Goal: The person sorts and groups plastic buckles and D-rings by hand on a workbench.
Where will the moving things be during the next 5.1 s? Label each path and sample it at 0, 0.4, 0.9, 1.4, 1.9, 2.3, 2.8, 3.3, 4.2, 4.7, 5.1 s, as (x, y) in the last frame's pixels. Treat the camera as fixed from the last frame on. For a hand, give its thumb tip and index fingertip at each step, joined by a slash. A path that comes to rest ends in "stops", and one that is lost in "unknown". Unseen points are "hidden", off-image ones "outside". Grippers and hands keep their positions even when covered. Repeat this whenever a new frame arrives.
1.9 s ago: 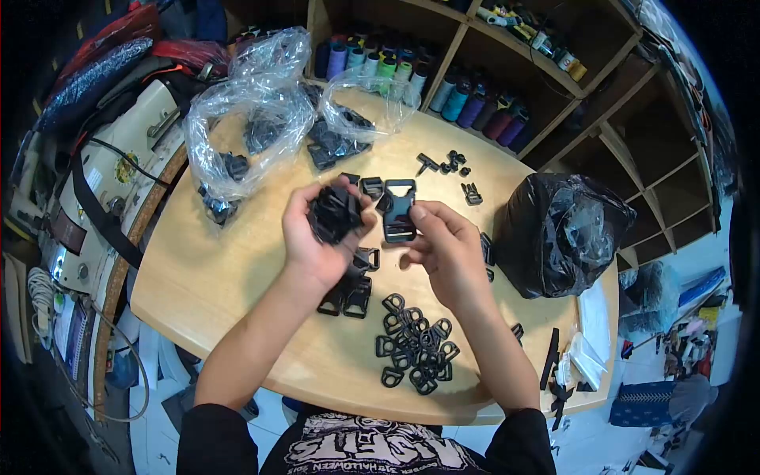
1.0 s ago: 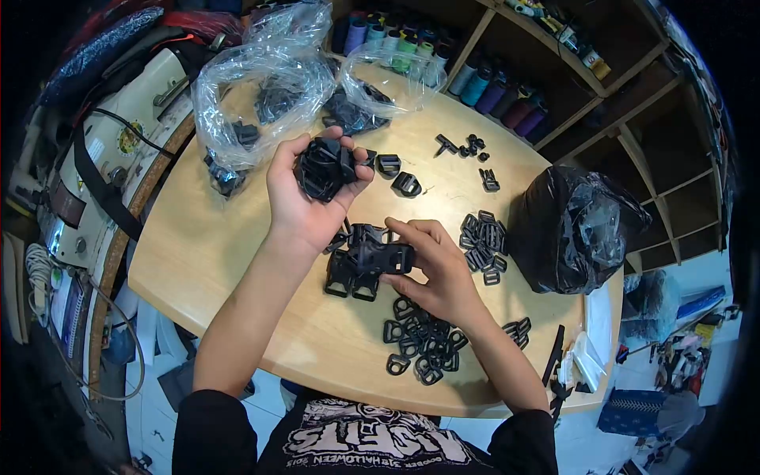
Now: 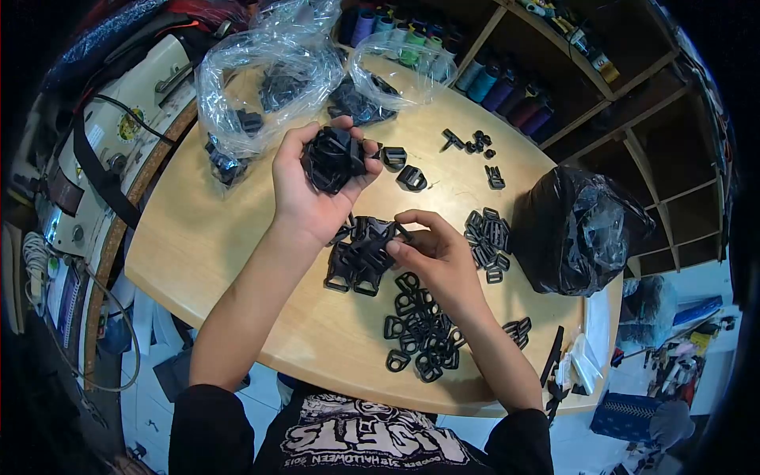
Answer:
handful of black plastic buckles: (334, 159) (332, 159) (347, 171) (354, 185) (340, 166) (332, 164) (364, 186) (394, 221) (362, 184) stops
large black side-release buckle: (382, 243) (365, 245) (362, 253) stops
black ladder-lock buckle: hidden hidden hidden (376, 172) (470, 223) (422, 174) hidden hidden (419, 178) stops
small black cord stopper: hidden hidden hidden hidden hidden hidden (352, 153) (408, 161) (469, 174) hidden hidden
black T-shaped plastic piece: (452, 139) (452, 139) (452, 139) (452, 139) (452, 139) (452, 139) (452, 139) (452, 139) (452, 139) (452, 139) (433, 130)
left hand: (316, 125)/(346, 122) (315, 124)/(345, 120) (329, 133)/(362, 134) (338, 143)/(373, 144) (324, 133)/(348, 130) (323, 129)/(351, 122) (350, 133)/(391, 146) (396, 157)/(419, 190) (364, 135)/(399, 149) stops
right hand: (391, 249)/(399, 225) (372, 248)/(383, 225) (372, 219)/(381, 174) (394, 181)/(396, 163) (483, 217)/(479, 207) (437, 177)/(440, 175) (411, 148)/(410, 132) (409, 180)/(402, 179) (464, 181)/(468, 170) (473, 157)/(471, 142) (444, 142)/(434, 128)

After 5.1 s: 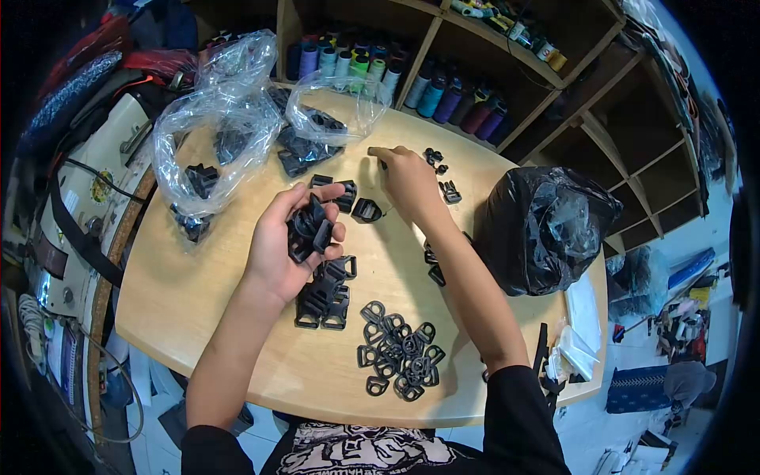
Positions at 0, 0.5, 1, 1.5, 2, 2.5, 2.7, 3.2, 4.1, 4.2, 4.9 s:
handful of black plastic buckles: (309, 229) (321, 239) (314, 234) (311, 235) (308, 231) (306, 228) (317, 231) (323, 245) (282, 220) (287, 221) (308, 236)
small black cord stopper: hidden hidden (361, 257) (446, 153) (435, 159) hidden hidden hidden hidden hidden hidden
black ladder-lock buckle: hidden hidden hidden hidden hidden hidden hidden (367, 190) (343, 198) (343, 197) hidden
left hand: (301, 183)/(339, 189) (319, 196)/(336, 190) (318, 194)/(332, 191) (314, 191)/(332, 197) (310, 188)/(330, 196) (302, 184)/(329, 192) (301, 183)/(348, 191) (317, 198)/(352, 200) (273, 176)/(303, 177) (276, 177)/(308, 177) (304, 188)/(342, 187)
right hand: (391, 168)/(380, 156) (353, 204)/(339, 219) (365, 229)/(349, 231) (445, 147)/(448, 145) (439, 156)/(447, 152) (433, 136)/(447, 131) (385, 158)/(387, 150) (385, 190)/(371, 193) (366, 195)/(366, 180) (361, 193)/(362, 177) (335, 236)/(322, 201)

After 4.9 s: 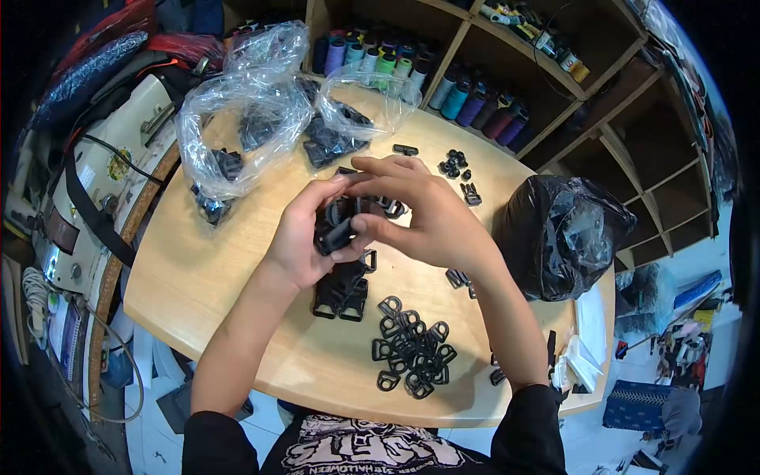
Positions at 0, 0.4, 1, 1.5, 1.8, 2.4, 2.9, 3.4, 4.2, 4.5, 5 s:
handful of black plastic buckles: (336, 226) (349, 238) (344, 224) (367, 245) (360, 242) (318, 211) (311, 206) stops
black plastic D-ring: hidden (379, 218) (440, 330) hidden hidden hidden hidden hidden hidden hidden hidden
black rounded strap adjuster: hidden hidden hidden hidden (396, 238) (398, 277) (414, 271) (431, 261) (442, 257) (448, 253) (447, 248)
left hand: (335, 177)/(372, 180) (355, 198)/(386, 190) (350, 188)/(375, 195) (366, 207)/(396, 216) (357, 201)/(385, 210) (316, 170)/(342, 177) (309, 165)/(336, 172) stops
right hand: (365, 227)/(353, 191) (401, 214)/(396, 209) (450, 326)/(448, 319) (400, 278)/(414, 246) (404, 246)/(403, 236) (411, 294)/(409, 272) (419, 290)/(418, 279) (432, 279)/(437, 253) (434, 270)/(453, 260) (440, 266)/(455, 236) (438, 262)/(449, 233)

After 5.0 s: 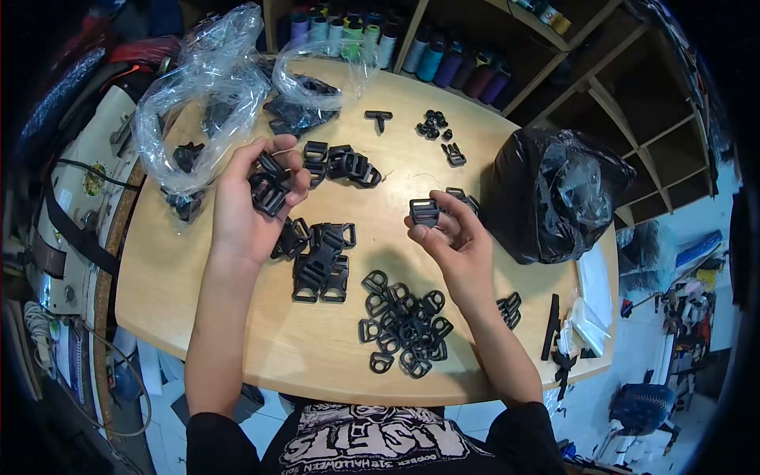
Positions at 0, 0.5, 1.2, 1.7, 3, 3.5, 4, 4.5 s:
handful of black plastic buckles: (268, 184) (269, 186) (246, 190) (237, 181) hidden hidden hidden hidden
black rounded strap adjuster: (425, 213) (404, 173) (503, 271) (331, 299) hidden (240, 317) stops
left hand: (258, 140)/(288, 142) (259, 140)/(289, 141) (248, 137)/(272, 141) (205, 124)/(259, 113) (307, 160)/(319, 159) (306, 161)/(319, 158) (302, 160)/(313, 153) (306, 163)/(317, 159)
right hand: (418, 229)/(428, 196) (404, 188)/(413, 158) (498, 287)/(505, 258) (350, 326)/(343, 279) (359, 170)/(347, 171) (347, 201)/(338, 146) (343, 192)/(347, 135) (348, 194)/(347, 136)

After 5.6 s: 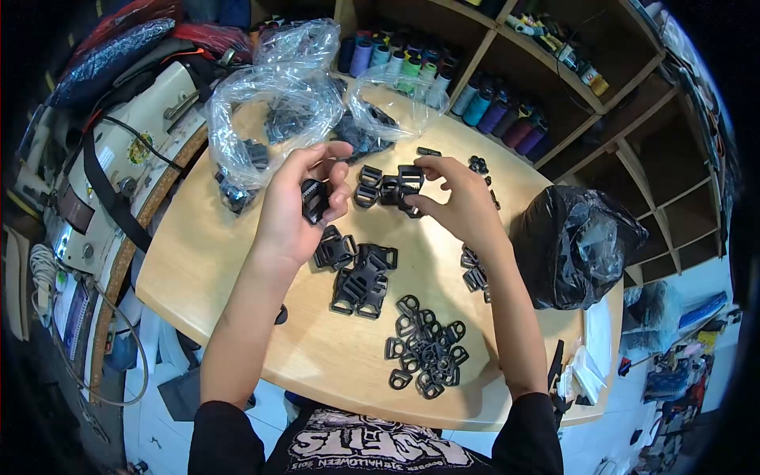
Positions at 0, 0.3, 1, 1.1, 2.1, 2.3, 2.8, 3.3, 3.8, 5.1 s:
black ladder-lock buckle: (410, 179) (377, 180) (369, 180) stops
black ladder-lock buckle: hidden hidden hidden (321, 202) (391, 190) (396, 171) (385, 177) stops
left hand: (317, 144)/(346, 150) (315, 144)/(345, 148) (308, 143)/(345, 148) (305, 140)/(350, 147) (313, 147)/(344, 141) (317, 148)/(344, 138) (256, 136)/(296, 122) (325, 163)/(351, 156) (470, 227)/(487, 220) (544, 299)/(551, 296)
right hand: (413, 200)/(421, 164) (385, 198)/(388, 167) (408, 160)/(408, 151) (385, 185)/(390, 168) (396, 180)/(391, 157) (404, 168)/(401, 155) (408, 156)/(406, 144) (632, 239)/(629, 230) (585, 275)/(584, 264) (571, 282)/(570, 256)

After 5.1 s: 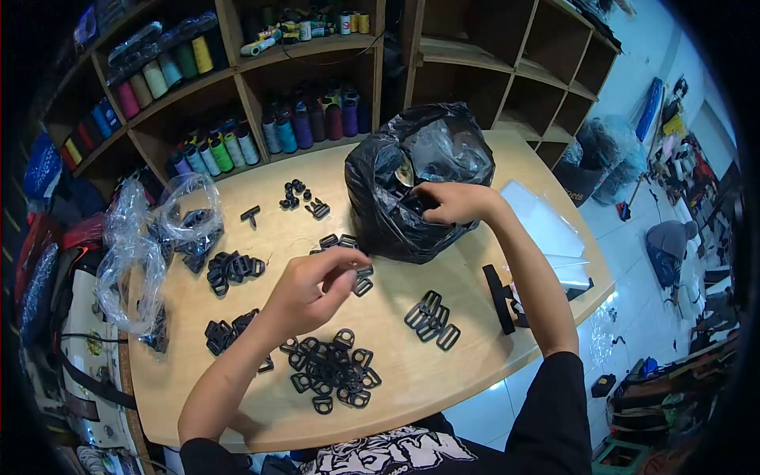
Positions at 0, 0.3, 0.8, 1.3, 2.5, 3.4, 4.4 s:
handful of black buckles and D-rings: hidden hidden (437, 175) (333, 252) (298, 371) (205, 397) (261, 357)
black plastic D-ring: hidden hidden hidden hidden (226, 412) (227, 388) hidden
left hand: (349, 274)/(360, 263) (392, 242)/(406, 229) (351, 222)/(362, 218) (316, 263)/(356, 260) (272, 346)/(287, 347) (184, 370)/(193, 371) (240, 333)/(261, 328)
right hand: (428, 216)/(416, 192) (412, 210)/(412, 186) (430, 171)/(429, 167) (339, 263)/(329, 245) (262, 345)/(251, 333) (264, 389)/(254, 380) (272, 341)/(273, 330)

